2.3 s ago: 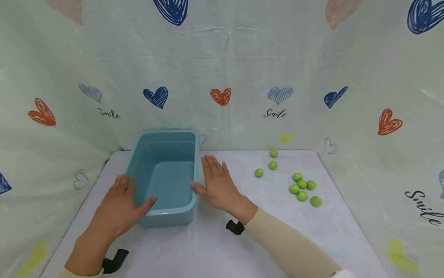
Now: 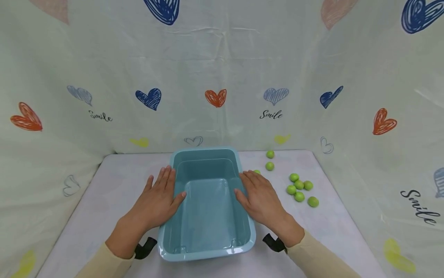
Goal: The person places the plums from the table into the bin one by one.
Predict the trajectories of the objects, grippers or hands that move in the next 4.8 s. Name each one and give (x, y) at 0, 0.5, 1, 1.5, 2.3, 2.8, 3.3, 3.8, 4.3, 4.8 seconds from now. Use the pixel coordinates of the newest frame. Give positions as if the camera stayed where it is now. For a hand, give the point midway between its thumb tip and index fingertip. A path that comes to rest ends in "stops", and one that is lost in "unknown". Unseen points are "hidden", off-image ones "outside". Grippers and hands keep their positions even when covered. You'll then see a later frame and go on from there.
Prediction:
green plum: (313, 202) (313, 202) (313, 202) (313, 202) (313, 196) (293, 173) (251, 157) (210, 178) (201, 191) (201, 193)
right hand: (237, 184) (268, 183) (311, 197) (318, 204) (319, 199) (299, 176) (257, 158) (214, 178) (204, 192) (204, 195)

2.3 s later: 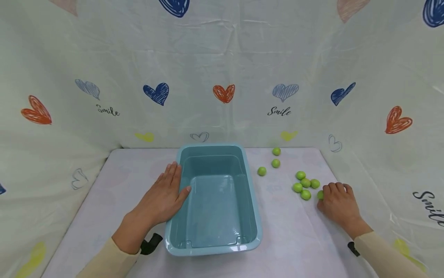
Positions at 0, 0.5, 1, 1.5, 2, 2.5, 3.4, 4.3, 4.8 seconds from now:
green plum: (321, 195) (303, 172) (261, 155) (220, 176) (210, 189) (210, 191) (229, 180) stops
right hand: (326, 198) (307, 174) (265, 155) (222, 175) (211, 189) (211, 192) (210, 192) (257, 149) (269, 166)

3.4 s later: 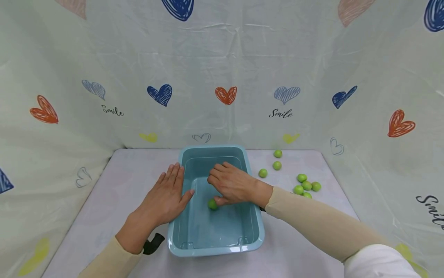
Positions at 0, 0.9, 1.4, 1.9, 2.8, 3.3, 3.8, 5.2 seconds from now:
green plum: (263, 173) (263, 173) (263, 173) (263, 173) (259, 176) (261, 174) (266, 168) (218, 190)
right hand: (211, 192) (259, 151) (270, 168) (265, 175) (262, 179) (262, 177) (268, 171) (217, 193)

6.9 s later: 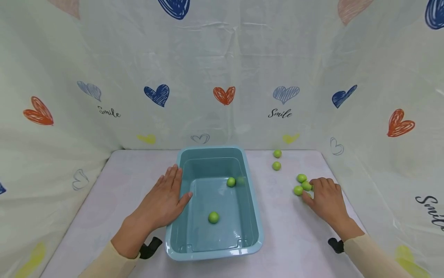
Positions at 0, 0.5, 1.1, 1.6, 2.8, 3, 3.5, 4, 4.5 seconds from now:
green plum: (306, 198) (306, 198) (306, 197) (307, 196) (242, 171) (230, 180) (222, 185) (222, 185) (228, 247)
right hand: (308, 190) (309, 200) (309, 200) (310, 199) (244, 172) (231, 181) (221, 187) stops

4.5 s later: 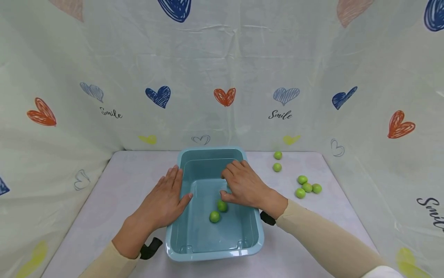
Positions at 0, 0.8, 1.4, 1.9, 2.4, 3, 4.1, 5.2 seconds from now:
green plum: (317, 188) (317, 188) (317, 188) (315, 188) (320, 182) (296, 168) (228, 173) (216, 184)
right hand: (221, 187) (296, 168) (321, 188) (318, 192) (324, 186) (300, 170) (229, 174) (217, 186)

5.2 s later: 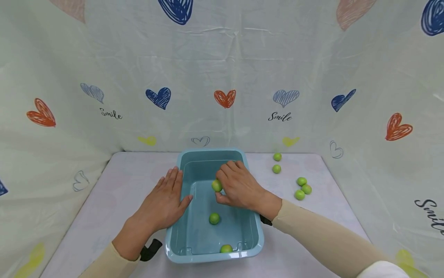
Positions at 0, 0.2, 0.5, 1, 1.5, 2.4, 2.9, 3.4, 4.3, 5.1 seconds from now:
green plum: (300, 195) (300, 195) (300, 195) (300, 195) (300, 195) (300, 195) (299, 193) (294, 186) (278, 172) (233, 168)
right hand: (217, 187) (214, 188) (214, 189) (215, 187) (253, 169) (303, 196) (303, 197) (298, 189) (281, 175) (233, 169)

